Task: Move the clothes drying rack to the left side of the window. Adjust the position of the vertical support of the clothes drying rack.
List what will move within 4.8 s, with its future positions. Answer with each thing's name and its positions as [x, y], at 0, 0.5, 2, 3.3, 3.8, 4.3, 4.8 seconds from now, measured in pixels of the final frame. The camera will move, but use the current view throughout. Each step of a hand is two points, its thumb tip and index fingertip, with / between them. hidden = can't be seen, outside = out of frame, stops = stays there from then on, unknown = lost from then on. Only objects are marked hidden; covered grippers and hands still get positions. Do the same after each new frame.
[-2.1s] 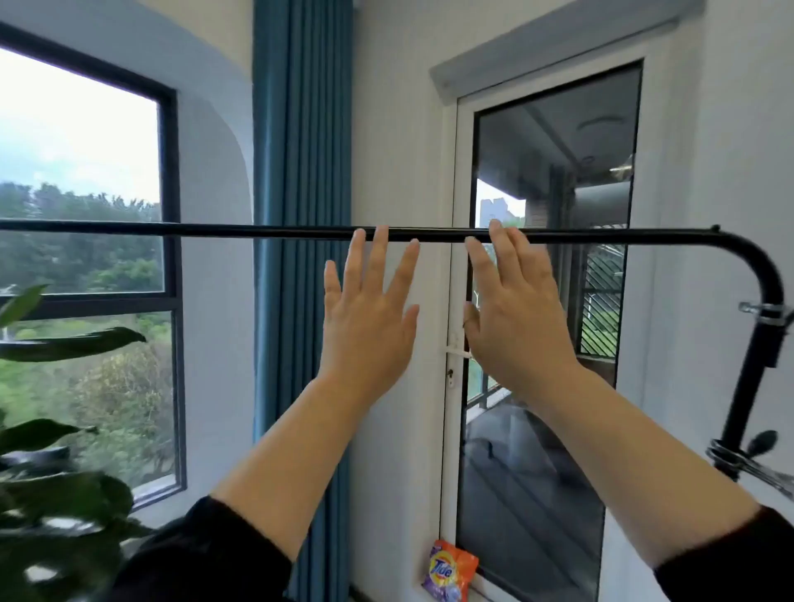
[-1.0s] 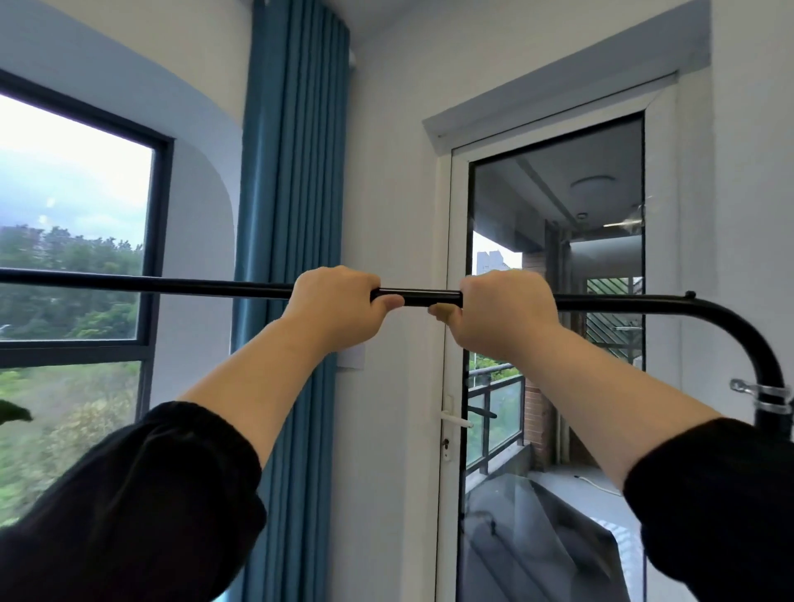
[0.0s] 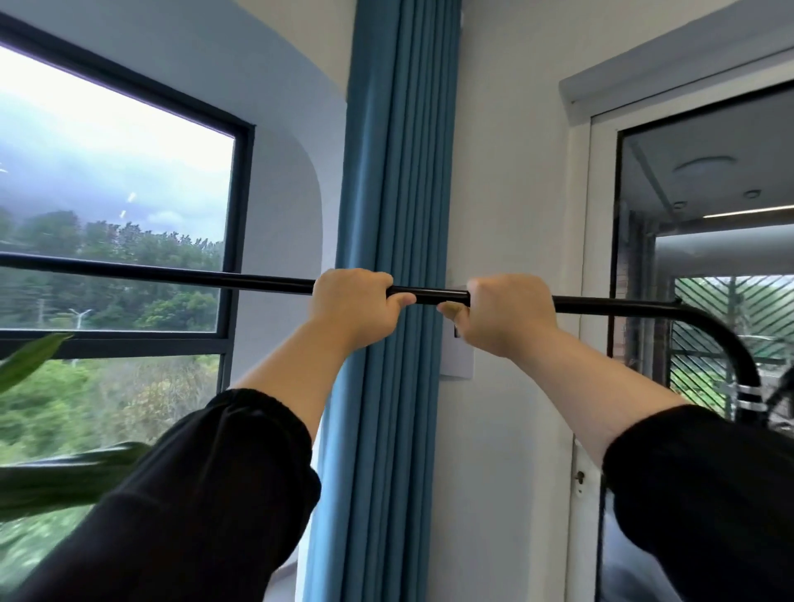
black metal clothes drying rack: [432, 295] [631, 305] [412, 297] [520, 429] [465, 437] [377, 419] [286, 411]
left hand: [412, 286]/[380, 300] [610, 295]/[576, 302] [392, 288]/[379, 296] [520, 542]/[525, 555] [469, 526]/[473, 546] [376, 510]/[377, 530] [280, 501]/[282, 512]
right hand: [441, 298]/[482, 308] [655, 307]/[658, 303] [424, 295]/[450, 306] [513, 467]/[515, 478] [460, 465]/[465, 470] [371, 452]/[383, 461] [277, 440]/[279, 445]

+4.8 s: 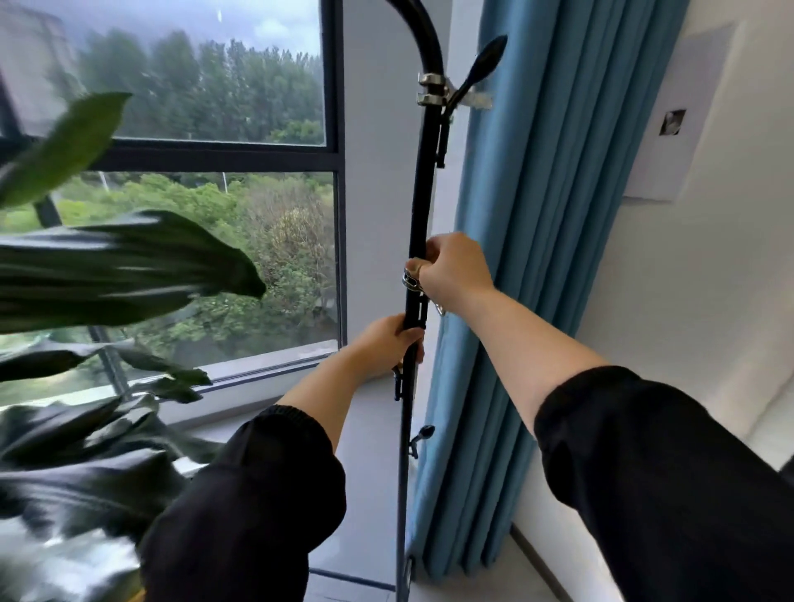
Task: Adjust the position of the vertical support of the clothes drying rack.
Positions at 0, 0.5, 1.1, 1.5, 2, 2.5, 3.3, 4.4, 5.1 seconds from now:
black metal clothes drying rack: [421, 223] [383, 198] [409, 189] [417, 184] [416, 250] [418, 246] [399, 231] [391, 204] [399, 155]
left hand: [416, 330]/[419, 342] [383, 302]/[388, 313] [407, 263]/[414, 268] [418, 249]/[420, 255] [397, 303]/[394, 305] [391, 329]/[399, 316] [393, 296]/[396, 294] [373, 213]/[378, 208] [365, 99]/[374, 75]
right hand: [411, 260]/[414, 267] [376, 239]/[378, 244] [407, 214]/[409, 219] [413, 209]/[412, 213] [431, 277]/[430, 265] [403, 273]/[404, 271] [394, 253]/[391, 249] [414, 202]/[419, 196] [396, 108]/[407, 81]

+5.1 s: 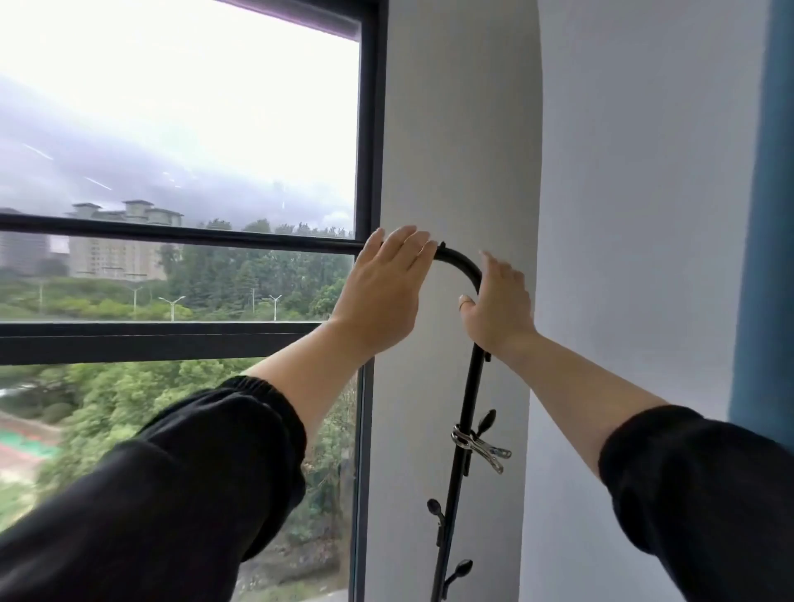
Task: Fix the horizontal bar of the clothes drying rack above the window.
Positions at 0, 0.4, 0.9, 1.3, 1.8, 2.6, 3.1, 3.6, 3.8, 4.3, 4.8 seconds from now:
black metal clothes drying rack: [473, 379] [408, 253] [390, 253] [399, 258] [412, 262] [407, 264] [337, 257] [291, 253] [306, 255] [314, 255] [322, 259]
left hand: [406, 283]/[424, 242] [388, 270]/[390, 239] [390, 251]/[357, 258] [400, 253]/[371, 259] [409, 259]/[386, 264] [395, 260]/[386, 257] [325, 254]/[313, 254] [279, 248]/[276, 250] [294, 249]/[292, 251] [302, 251]/[304, 252] [312, 254]/[313, 256]
right hand: [463, 293]/[481, 250] [422, 260]/[433, 255] [436, 242]/[433, 275] [438, 246]/[435, 274] [439, 255]/[436, 276] [427, 259]/[427, 276] [350, 253]/[351, 262] [297, 254]/[307, 261] [313, 252]/[321, 260] [322, 252]/[335, 262] [330, 256]/[343, 263]

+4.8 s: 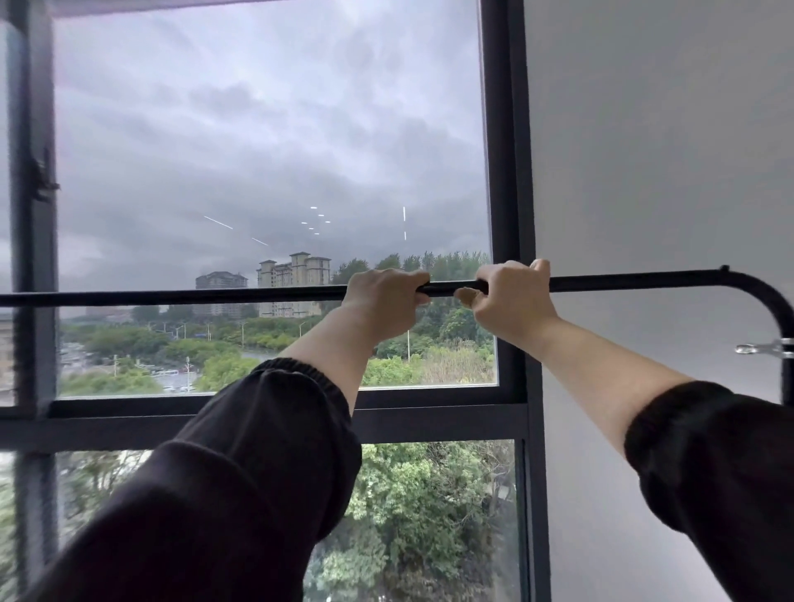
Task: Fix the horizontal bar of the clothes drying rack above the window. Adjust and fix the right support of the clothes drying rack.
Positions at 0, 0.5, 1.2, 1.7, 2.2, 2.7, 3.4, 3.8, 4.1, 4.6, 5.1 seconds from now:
black metal clothes drying rack: [443, 288] [434, 286] outside outside outside outside outside outside outside outside outside
left hand: [422, 283]/[424, 285] [409, 288]/[405, 282] [167, 434]/[176, 374] outside outside outside outside outside outside outside outside
right hand: [456, 281]/[482, 293] [452, 286]/[470, 292] [257, 406]/[251, 334] outside outside outside outside outside outside outside outside

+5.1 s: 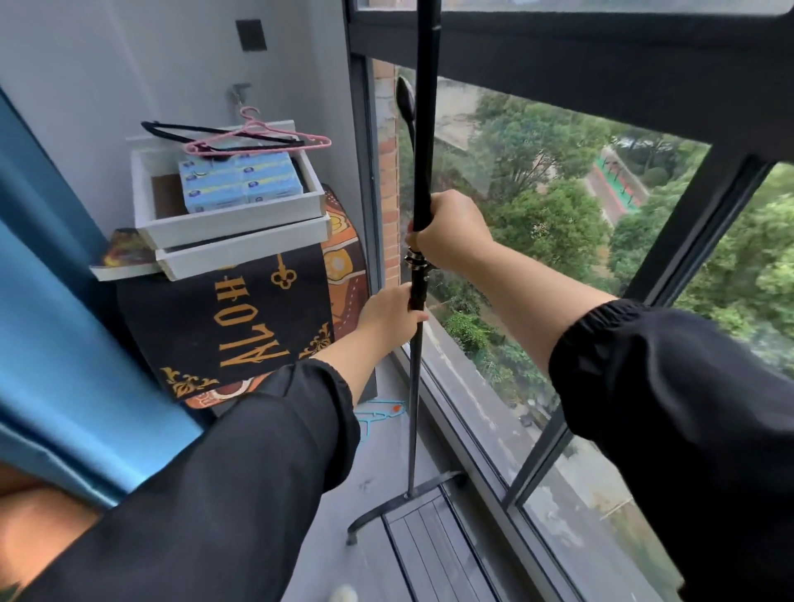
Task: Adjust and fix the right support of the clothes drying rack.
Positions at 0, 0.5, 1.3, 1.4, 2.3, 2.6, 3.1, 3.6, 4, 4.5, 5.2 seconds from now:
black metal clothes drying rack: [418, 273] [351, 229] [331, 194] [337, 199] [311, 162] [271, 33] outside outside outside outside [294, 112]
left hand: [427, 311]/[418, 305] [387, 275]/[380, 271] [365, 263]/[363, 258] [366, 261]/[364, 253] [353, 224]/[353, 231] [336, 165]/[338, 155] outside outside outside outside [315, 162]/[308, 139]
right hand: [414, 234]/[414, 231] [381, 201]/[377, 197] [349, 182]/[347, 179] [355, 180]/[353, 181] [336, 164]/[336, 160] [305, 22]/[326, 3] outside outside outside outside [302, 78]/[325, 71]

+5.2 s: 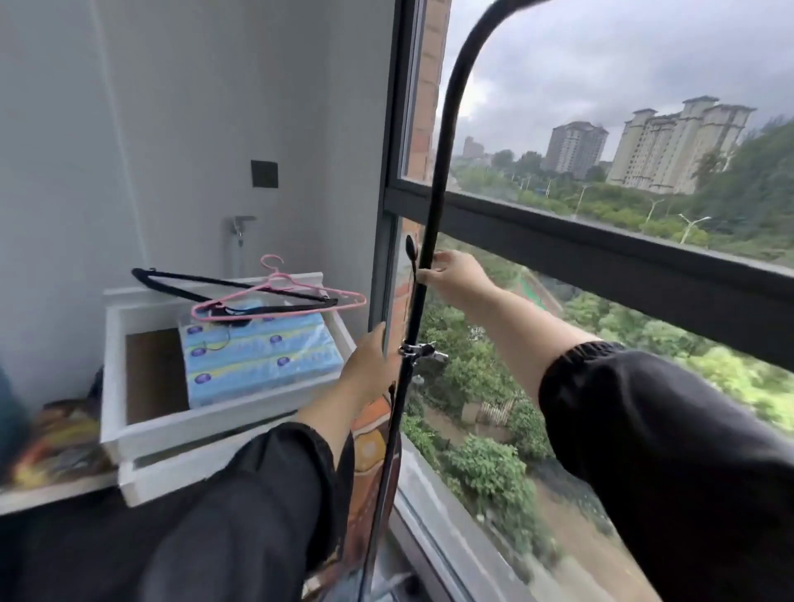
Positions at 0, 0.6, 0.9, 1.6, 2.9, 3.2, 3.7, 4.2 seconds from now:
black metal clothes drying rack: [416, 317] [386, 360] [381, 356] [402, 326] hidden hidden hidden hidden
left hand: [402, 353]/[385, 319] [389, 387]/[386, 385] [388, 385]/[385, 378] [467, 383]/[467, 385] unknown
right hand: [415, 268]/[431, 256] [384, 327]/[392, 323] [384, 321]/[391, 315] [540, 342]/[542, 340] unknown

